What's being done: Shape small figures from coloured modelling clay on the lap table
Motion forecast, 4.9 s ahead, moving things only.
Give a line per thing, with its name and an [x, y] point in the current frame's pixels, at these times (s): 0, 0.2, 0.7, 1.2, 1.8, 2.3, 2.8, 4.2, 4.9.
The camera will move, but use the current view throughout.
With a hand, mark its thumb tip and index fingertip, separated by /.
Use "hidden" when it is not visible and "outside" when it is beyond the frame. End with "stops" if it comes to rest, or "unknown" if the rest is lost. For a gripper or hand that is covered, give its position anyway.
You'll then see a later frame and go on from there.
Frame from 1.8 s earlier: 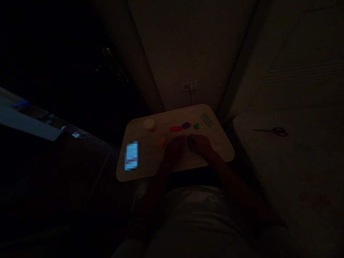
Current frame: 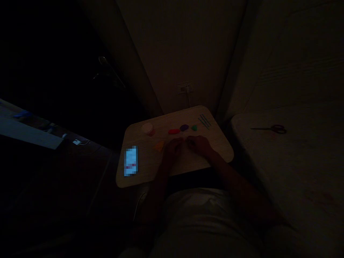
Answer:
right hand: [188, 143]/[186, 142] [188, 142]/[188, 139] [190, 139]/[189, 137] [190, 140]/[189, 137] [190, 140]/[189, 138] [192, 138]/[189, 135] [186, 144]/[186, 141] [190, 140]/[188, 139] [190, 139]/[189, 137]

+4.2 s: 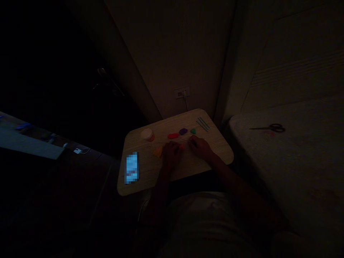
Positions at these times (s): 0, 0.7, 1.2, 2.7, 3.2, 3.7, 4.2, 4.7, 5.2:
green sculpting tool: [189, 142] [187, 141] [185, 145] [186, 146] [186, 147] [185, 145] [185, 145] [186, 147] [185, 148]
right hand: [189, 143]/[188, 142] [190, 143]/[189, 141] [186, 147]/[187, 147] [187, 150]/[189, 148] [185, 152]/[187, 151] [187, 149]/[190, 148] [188, 149]/[190, 148] [187, 149]/[189, 149] [185, 150]/[186, 150]

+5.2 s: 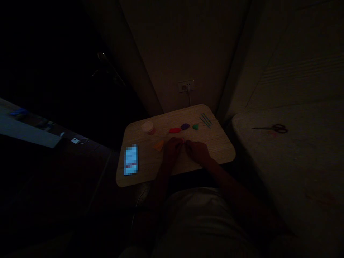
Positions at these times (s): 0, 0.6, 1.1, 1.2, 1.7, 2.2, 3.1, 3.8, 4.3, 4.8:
right hand: [186, 146]/[186, 146] [187, 145]/[188, 145] [188, 144]/[190, 144] [187, 145]/[189, 145] [188, 144]/[190, 143] [186, 145]/[187, 144] [192, 141]/[190, 142] [185, 140]/[188, 142] stops

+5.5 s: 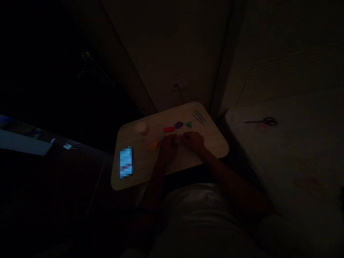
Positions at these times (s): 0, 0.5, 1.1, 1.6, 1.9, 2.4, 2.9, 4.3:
right hand: [180, 137]/[183, 140] [178, 137]/[183, 140] [177, 136]/[183, 139] [179, 136]/[183, 138] [180, 133]/[183, 138] [179, 135]/[182, 138] [184, 129]/[185, 136] [178, 137]/[183, 140]

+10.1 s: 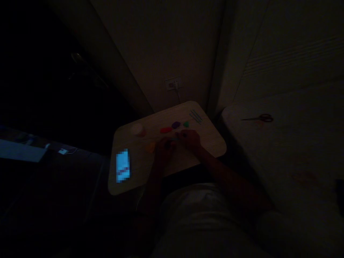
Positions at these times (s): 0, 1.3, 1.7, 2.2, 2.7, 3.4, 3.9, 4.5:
right hand: [176, 133]/[181, 140] [178, 138]/[175, 137] [176, 140]/[175, 139] [176, 140]/[175, 138] [177, 139]/[175, 137] stops

